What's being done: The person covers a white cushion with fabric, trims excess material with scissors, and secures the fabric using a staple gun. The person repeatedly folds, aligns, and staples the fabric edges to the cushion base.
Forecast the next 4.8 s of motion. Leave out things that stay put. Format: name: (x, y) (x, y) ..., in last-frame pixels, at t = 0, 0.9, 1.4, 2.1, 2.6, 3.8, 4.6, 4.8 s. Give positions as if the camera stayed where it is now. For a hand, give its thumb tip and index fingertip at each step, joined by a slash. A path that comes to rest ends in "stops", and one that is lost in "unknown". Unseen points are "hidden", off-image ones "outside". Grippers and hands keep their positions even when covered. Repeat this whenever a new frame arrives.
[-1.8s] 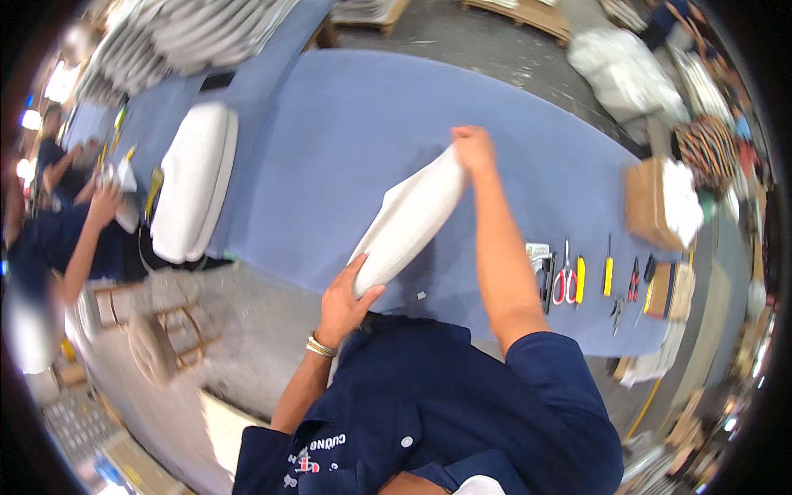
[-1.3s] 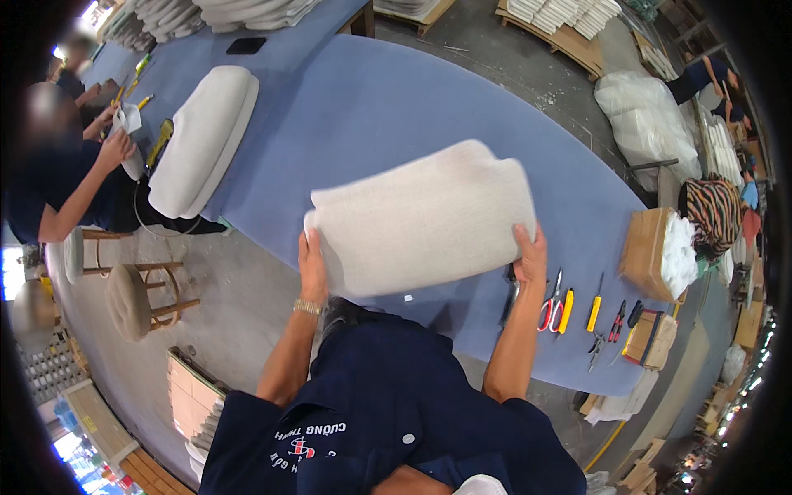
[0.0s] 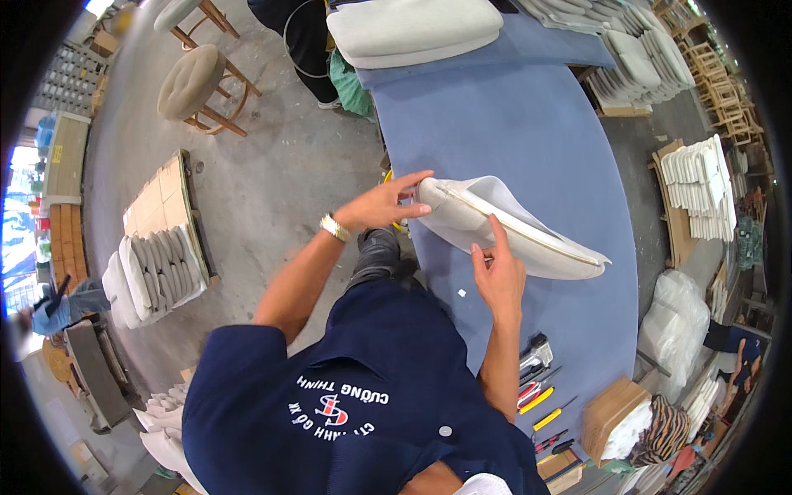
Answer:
white fabric-covered cushion: (507, 229) (509, 252) (499, 257) (503, 257) (505, 255) (530, 226) (533, 234) (516, 223)
left hand: (430, 204)/(434, 174) (425, 223)/(433, 199) (410, 225)/(416, 207) (415, 227)/(424, 202) (410, 227)/(419, 199) (446, 207)/(452, 178) (449, 202)/(458, 173) (444, 202)/(458, 173)
right hand: (474, 248)/(495, 216) (440, 211)/(442, 203) (421, 210)/(428, 208) (433, 211)/(434, 204) (430, 204)/(427, 195) (457, 186)/(454, 178) (472, 189)/(477, 180) (454, 205)/(460, 195)

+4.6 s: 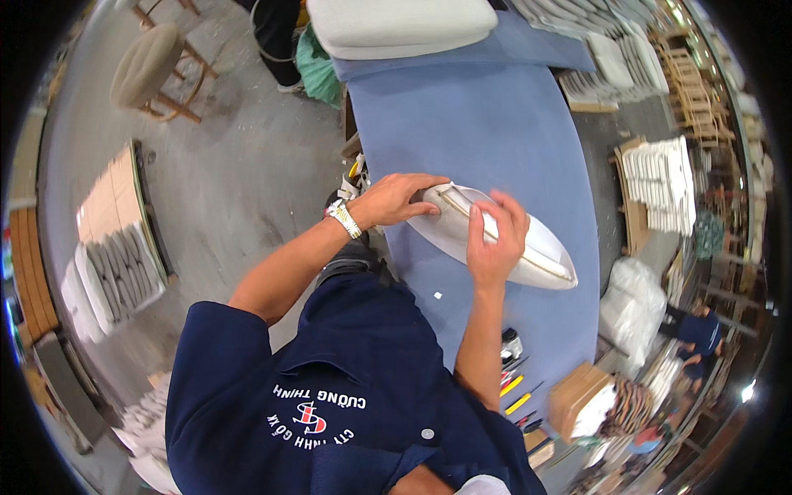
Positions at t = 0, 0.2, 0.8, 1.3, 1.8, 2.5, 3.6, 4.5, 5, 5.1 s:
white fabric-covered cushion: (520, 247) (505, 237) (506, 250) (506, 250) (506, 254) (509, 249) (496, 236) (502, 239) stops
silver pneumatic staple gun: (510, 348) (510, 348) (510, 348) (510, 348) (510, 348) (510, 348) (511, 352) (452, 276) (444, 234) (445, 235)
left hand: (437, 212)/(446, 180) (431, 212)/(445, 180) (415, 231)/(447, 210) (420, 229)/(443, 214) (416, 225)/(440, 217) (414, 218)/(438, 214) (399, 191)/(424, 187) (409, 211)/(437, 204) (415, 220)/(444, 210) (415, 219)/(444, 210)
right hand: (467, 205)/(474, 197) (444, 217)/(450, 207) (433, 218)/(441, 228) (447, 232)/(443, 240) (445, 227)/(437, 236) (451, 220)/(453, 225) (486, 347)/(497, 358) (413, 287)/(434, 283) (413, 260)/(430, 254) (413, 259)/(429, 254)

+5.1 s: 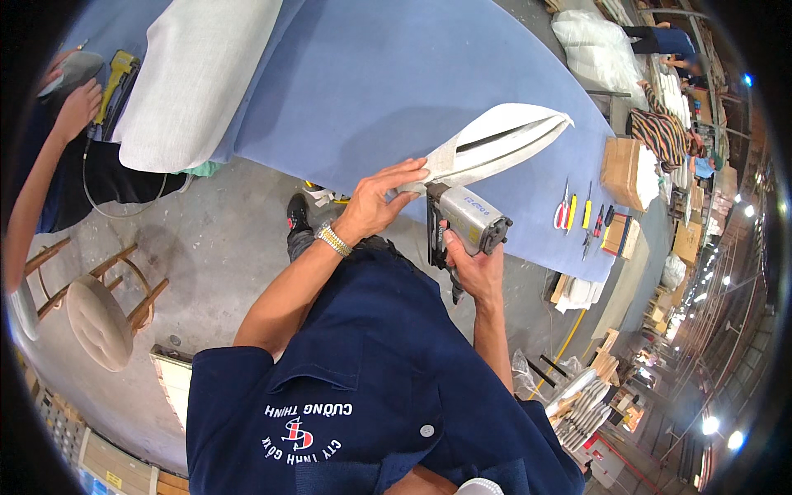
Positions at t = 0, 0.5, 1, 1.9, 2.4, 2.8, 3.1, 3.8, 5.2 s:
white fabric-covered cushion: (490, 145) (490, 147) (486, 160) (494, 160) (491, 149) (494, 148) (490, 152) (484, 156) (486, 174)
silver pneumatic staple gun: (468, 224) (465, 222) (466, 231) (465, 232) (472, 222) (471, 222) (466, 219) (468, 220) (468, 250)
left hand: (413, 198)/(427, 171) (412, 200)/(427, 173) (413, 214)/(430, 189) (420, 215)/(429, 183) (413, 199)/(429, 164) (417, 198)/(434, 168) (418, 201)/(437, 171) (422, 205)/(441, 175) (418, 227)/(437, 206)
right hand: (446, 234)/(450, 215) (443, 233)/(446, 218) (445, 246)/(448, 229) (442, 246)/(443, 233) (448, 237)/(446, 218) (451, 239)/(452, 214) (452, 237)/(453, 213) (457, 235)/(454, 216) (446, 268)/(448, 252)

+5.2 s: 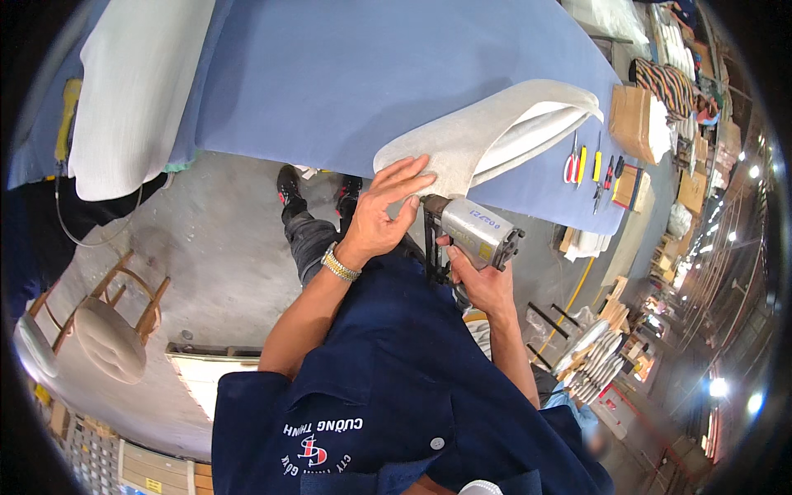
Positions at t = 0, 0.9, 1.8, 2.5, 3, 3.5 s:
left hand: (412, 202)/(433, 177) (405, 208)/(426, 183) (405, 192)/(422, 167) (408, 198)/(423, 174) (410, 218)/(425, 159) (406, 208)/(429, 149)

